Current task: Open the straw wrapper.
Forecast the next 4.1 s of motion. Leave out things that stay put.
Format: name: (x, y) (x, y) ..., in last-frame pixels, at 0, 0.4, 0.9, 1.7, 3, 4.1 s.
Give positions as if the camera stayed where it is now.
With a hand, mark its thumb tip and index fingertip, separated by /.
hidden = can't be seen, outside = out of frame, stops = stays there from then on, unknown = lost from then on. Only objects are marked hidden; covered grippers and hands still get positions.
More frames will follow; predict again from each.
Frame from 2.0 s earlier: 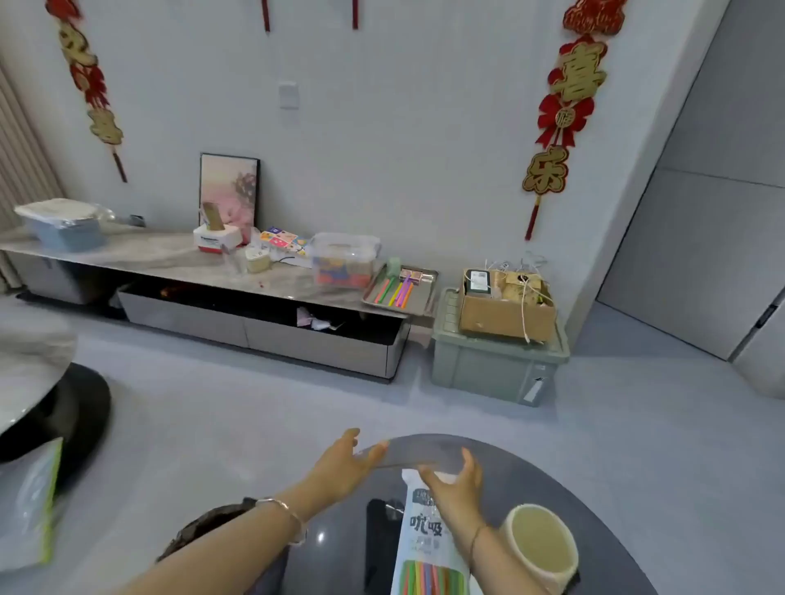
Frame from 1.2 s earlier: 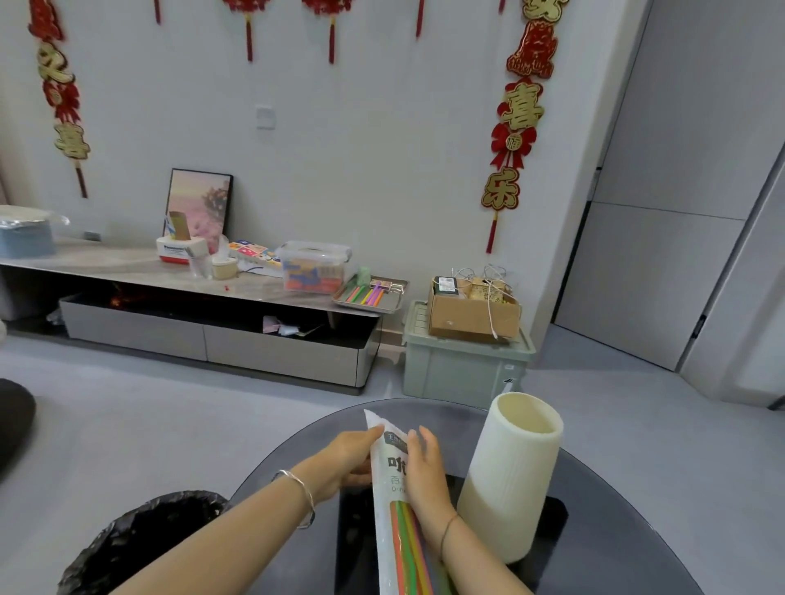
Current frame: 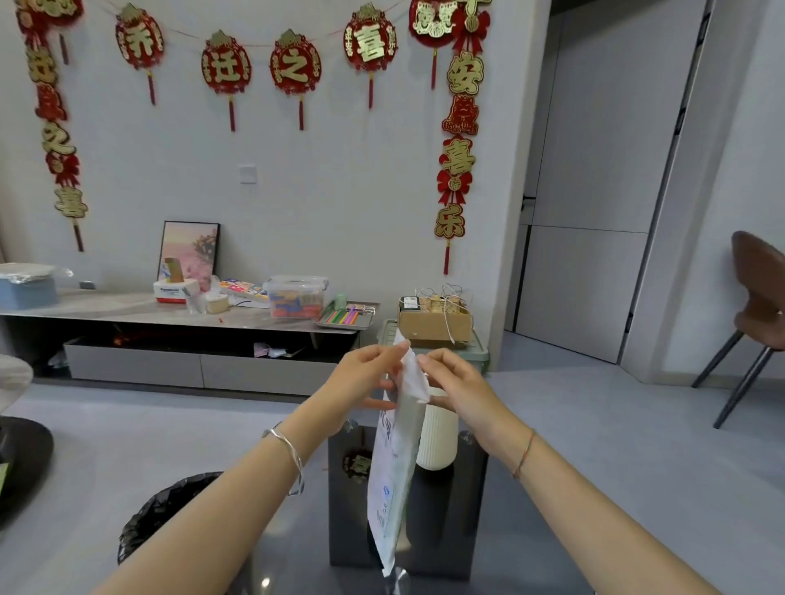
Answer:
white and clear plastic straw package: (396, 454) (387, 422) (371, 390) (369, 391) (371, 388) (361, 370)
left hand: (410, 341)/(406, 367) (404, 335)/(391, 354) (377, 351)/(374, 370) (374, 359)/(369, 376) (379, 371)/(373, 387) (373, 365)/(366, 390)
right hand: (419, 357)/(412, 372) (402, 351)/(403, 359) (385, 364)/(377, 369) (380, 369)/(378, 384) (376, 382)/(364, 381) (374, 376)/(360, 375)

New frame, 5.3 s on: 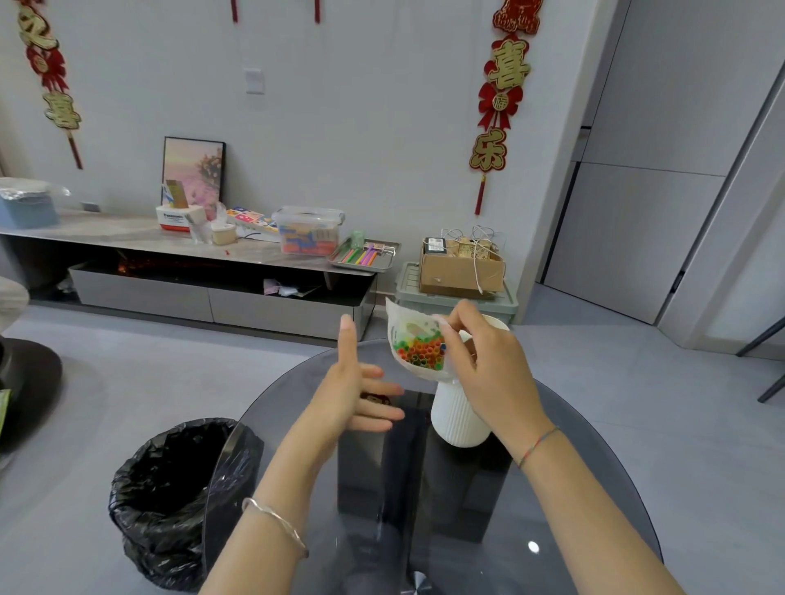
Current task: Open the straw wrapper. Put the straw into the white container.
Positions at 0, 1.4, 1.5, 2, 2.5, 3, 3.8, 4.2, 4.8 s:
white and clear plastic straw package: (418, 343) (336, 325) (322, 345) (314, 388) (318, 390) (332, 385) (335, 354) stops
bunch of green, blue, yellow, red and pink straws: hidden hidden hidden (444, 384) (457, 377) (493, 353) (559, 220) (604, 167) (512, 284)
left hand: (354, 320)/(391, 376) (422, 371)/(383, 356) (405, 370)/(373, 361) (378, 378)/(359, 380) (377, 375)/(362, 378) (389, 363)/(376, 367) (386, 328)/(372, 338) (387, 333)/(373, 341) (383, 334)/(367, 344)
right hand: (438, 322)/(445, 335) (446, 385)/(440, 378) (453, 386)/(438, 386) (464, 365)/(464, 377) (472, 353)/(476, 357) (514, 322)/(486, 328) (552, 207)/(550, 241) (570, 157)/(578, 189) (476, 295)/(460, 306)

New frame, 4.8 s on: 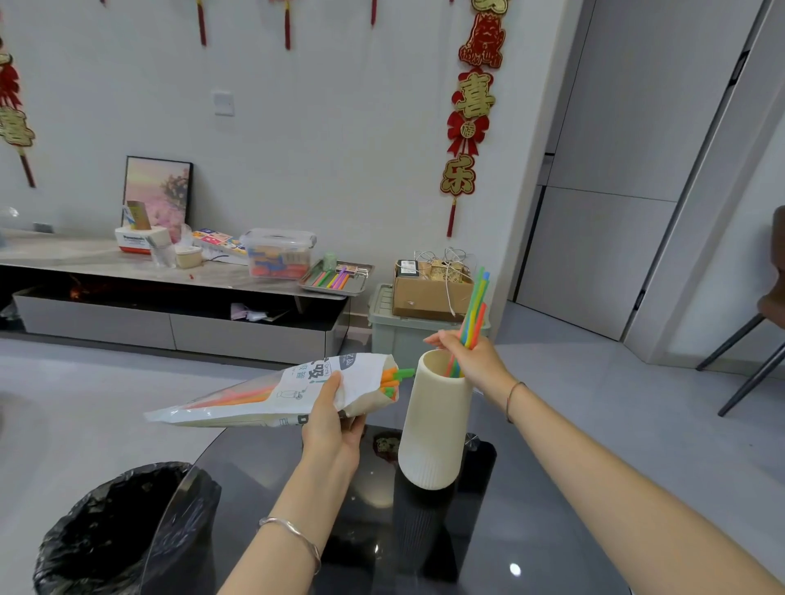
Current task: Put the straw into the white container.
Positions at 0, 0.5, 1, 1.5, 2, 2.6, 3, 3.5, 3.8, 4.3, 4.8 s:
white and clear plastic straw package: (288, 394) (281, 399) (214, 394) (176, 409) (223, 411) (255, 416) (263, 417) (276, 405) (273, 405) (271, 403) (241, 401)
bunch of green, blue, yellow, red and pink straws: (467, 334) (445, 360) (445, 360) (445, 360) (445, 360) (445, 360) (445, 360) (445, 360) (445, 360) hidden hidden
bunch of green, yellow, orange and pink straws: hidden hidden hidden (339, 369) (373, 369) (430, 357) (476, 312) (560, 208) (518, 251) (459, 340) (457, 344)
left hand: (344, 375)/(329, 383) (341, 380)/(325, 387) (297, 375)/(279, 377) (261, 380)/(251, 378) (297, 381)/(283, 384) (316, 387)/(297, 394) (324, 388)/(309, 394) (339, 385)/(323, 387) (338, 384)/(319, 385) (336, 385)/(316, 383) (307, 378)/(292, 381)
right hand: (441, 330)/(425, 342) (452, 303)/(472, 281) (359, 360)/(355, 369) (373, 353)/(367, 360) (377, 347)/(377, 368) (426, 324)/(402, 350) (467, 269)/(468, 308) (527, 185)/(543, 221) (492, 222)/(504, 259) (445, 272)/(451, 292) (404, 292)/(396, 284)

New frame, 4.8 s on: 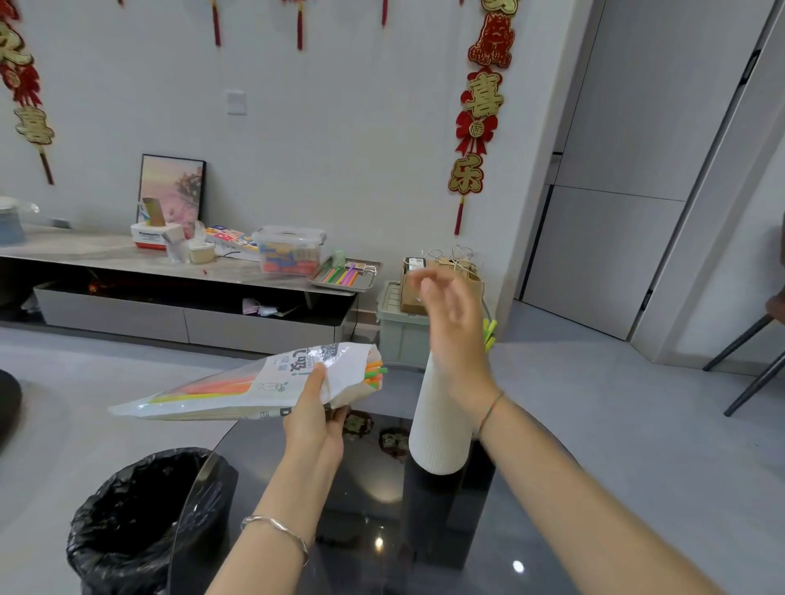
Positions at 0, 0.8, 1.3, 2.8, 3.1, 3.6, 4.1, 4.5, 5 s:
white and clear plastic straw package: (264, 385) (224, 356) (211, 389) (262, 387) (263, 387) (263, 386) (205, 368) (194, 329) (193, 393)
bunch of orange, pink and green straws: hidden hidden (351, 361) (535, 246) (498, 282) (465, 339) hidden hidden hidden
left hand: (325, 364)/(310, 368) (306, 366)/(285, 361) (287, 371)/(272, 370) (331, 369)/(312, 370) (331, 369)/(310, 369) (331, 370)/(307, 370) (298, 361)/(275, 361) (296, 348)/(274, 340) (273, 368)/(258, 372)
right hand: (419, 283)/(411, 277) (366, 365)/(358, 370) (372, 340)/(374, 356) (530, 205)/(539, 235) (485, 239)/(493, 264) (464, 250)/(463, 249) (376, 355)/(360, 351) (344, 375)/(337, 389) (388, 331)/(390, 348)

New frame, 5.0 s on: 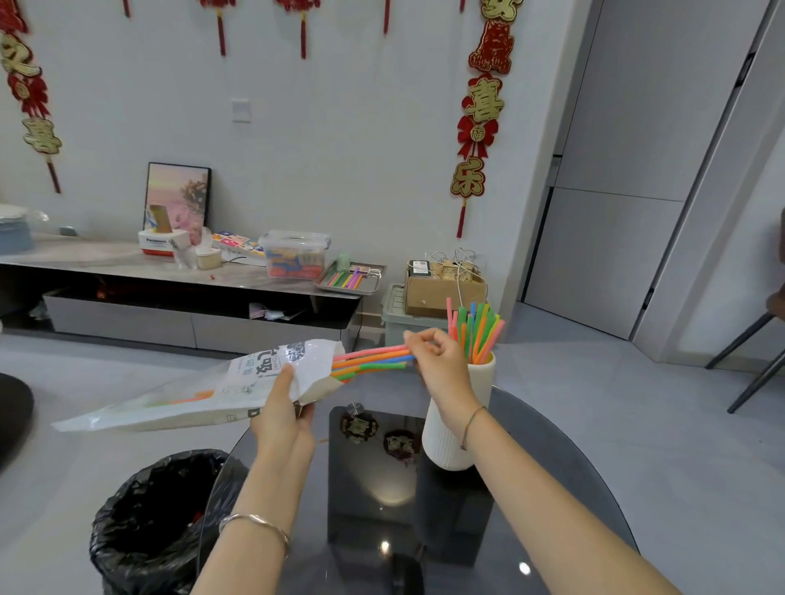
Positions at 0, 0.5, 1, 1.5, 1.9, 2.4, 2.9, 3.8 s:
white and clear plastic straw package: (218, 393) (229, 402) (270, 400) (284, 403) (307, 399) (299, 396) stops
bunch of orange, pink, blue and green straws: (362, 361) (379, 353) (416, 345) (476, 297) (547, 229) (552, 216) (536, 227) (504, 278)
left hand: (294, 368)/(278, 372) (301, 370)/(288, 377) (334, 374)/(321, 379) (346, 377)/(331, 383) (362, 378)/(346, 381) (357, 376)/(337, 378) stops
right hand: (404, 330)/(407, 347) (414, 326)/(420, 341) (410, 316)/(403, 343) (486, 246)/(493, 278) (550, 171)/(564, 203) (545, 153)/(548, 200) (521, 170)/(526, 218) (492, 233)/(505, 258)

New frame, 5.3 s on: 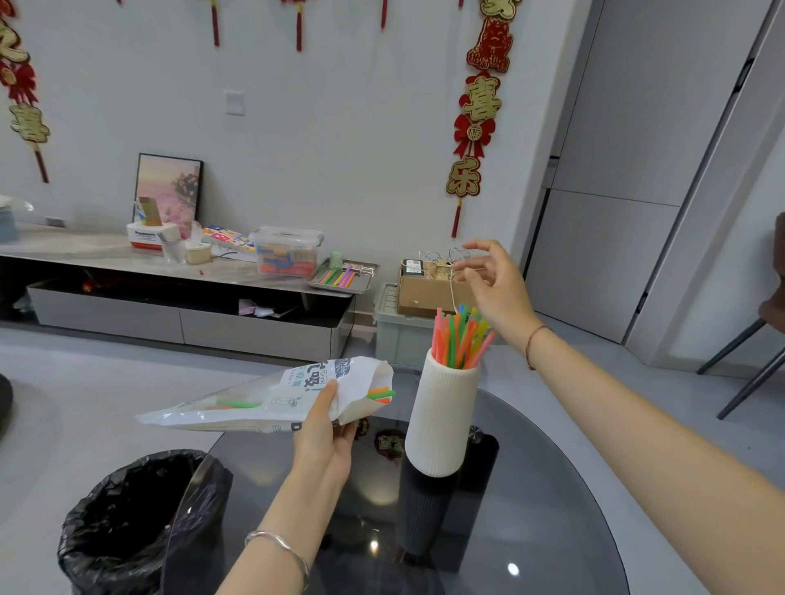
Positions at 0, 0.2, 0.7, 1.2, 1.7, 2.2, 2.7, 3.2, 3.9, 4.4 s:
white and clear plastic straw package: (277, 399) (272, 398) (228, 365) (237, 337) (200, 375) (221, 404) (258, 408) (273, 404) (266, 404) (262, 403)
bunch of red, orange and green straws: hidden hidden hidden hidden (358, 381) (387, 366) (473, 310) (528, 258) (503, 276) (469, 334)
left hand: (340, 382)/(320, 382) (335, 381)/(321, 381) (311, 369)/(293, 367) (323, 367)/(313, 355) (289, 366)/(269, 360) (302, 376)/(296, 377) (326, 378)/(322, 381) (337, 377)/(324, 381) (333, 376)/(320, 378) (329, 376)/(314, 377)
right hand: (467, 264)/(462, 249) (446, 293)/(439, 305) (385, 380)/(368, 378) (357, 387)/(344, 392) (400, 351)/(402, 375) (411, 341)/(384, 340) (476, 271)/(456, 294) (531, 223)/(515, 245) (496, 248)/(476, 269) (467, 268)/(457, 267)

